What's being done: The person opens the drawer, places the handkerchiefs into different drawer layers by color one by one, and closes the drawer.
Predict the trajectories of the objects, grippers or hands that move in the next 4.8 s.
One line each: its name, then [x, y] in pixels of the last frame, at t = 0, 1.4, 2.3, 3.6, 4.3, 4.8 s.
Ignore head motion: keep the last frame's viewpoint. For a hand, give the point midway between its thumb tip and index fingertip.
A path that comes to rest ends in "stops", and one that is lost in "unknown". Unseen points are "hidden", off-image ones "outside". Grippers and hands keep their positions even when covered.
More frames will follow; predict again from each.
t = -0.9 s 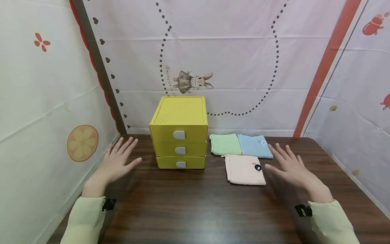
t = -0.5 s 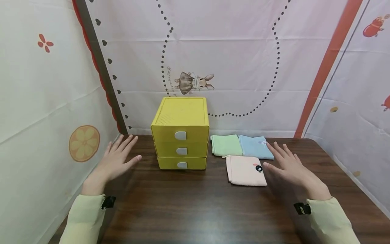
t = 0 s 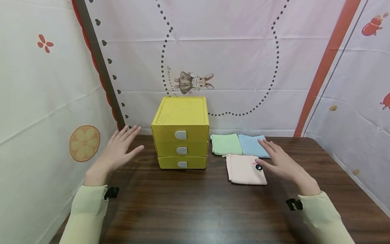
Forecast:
left hand: [139, 138] [143, 122] [149, 119] [151, 117] stops
right hand: [255, 151] [231, 148] [214, 147] [194, 142] [186, 140] [182, 140]

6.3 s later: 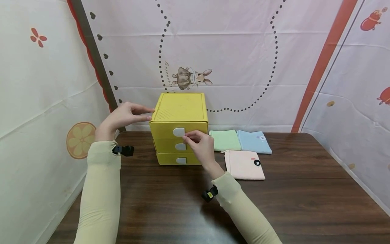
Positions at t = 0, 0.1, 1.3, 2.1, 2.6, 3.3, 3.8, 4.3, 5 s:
yellow plastic drawer with white handle: [179, 130] [178, 130] [178, 134] [177, 137] [177, 140] [176, 143] [175, 144] [175, 145] [175, 147]
right hand: [180, 137] [181, 137] [179, 143] [179, 150] [179, 154] [179, 159] [178, 162] [179, 165] [179, 168]

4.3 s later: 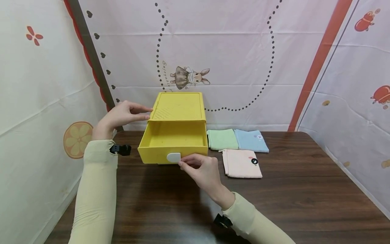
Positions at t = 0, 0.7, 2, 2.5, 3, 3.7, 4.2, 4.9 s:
right hand: [177, 163] [177, 167] [176, 173] [176, 173] [177, 174] [187, 181] [200, 183] [221, 164]

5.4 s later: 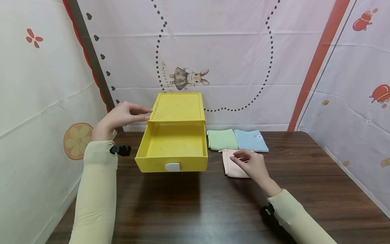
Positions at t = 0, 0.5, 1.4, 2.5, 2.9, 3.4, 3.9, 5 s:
right hand: [230, 157] [238, 154] [250, 153] [253, 159] [252, 161] [251, 160] [251, 160] [248, 153]

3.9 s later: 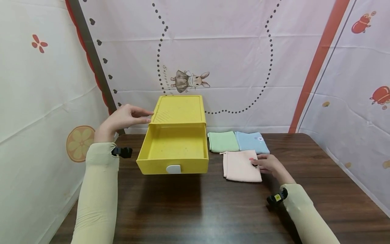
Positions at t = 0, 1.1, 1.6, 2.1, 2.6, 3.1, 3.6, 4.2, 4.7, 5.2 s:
folded pink handkerchief: [242, 166] [241, 163] [243, 162] [245, 159] [246, 153] [248, 148] [246, 145] [243, 138] [238, 131] [232, 125]
right hand: [252, 161] [249, 155] [249, 152] [251, 148] [253, 143] [255, 138] [253, 134] [251, 127] [247, 119] [241, 113]

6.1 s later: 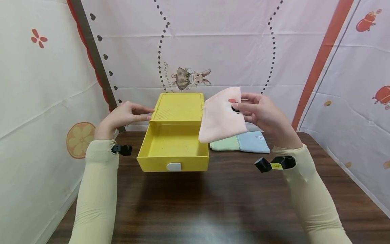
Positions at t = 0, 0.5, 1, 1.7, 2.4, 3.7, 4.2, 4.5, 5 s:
folded pink handkerchief: [223, 116] [214, 117] [205, 121] [192, 125] [182, 130] [180, 137] [184, 141] [184, 141] [179, 144]
right hand: [230, 102] [221, 103] [212, 108] [198, 113] [187, 118] [185, 124] [191, 130] stops

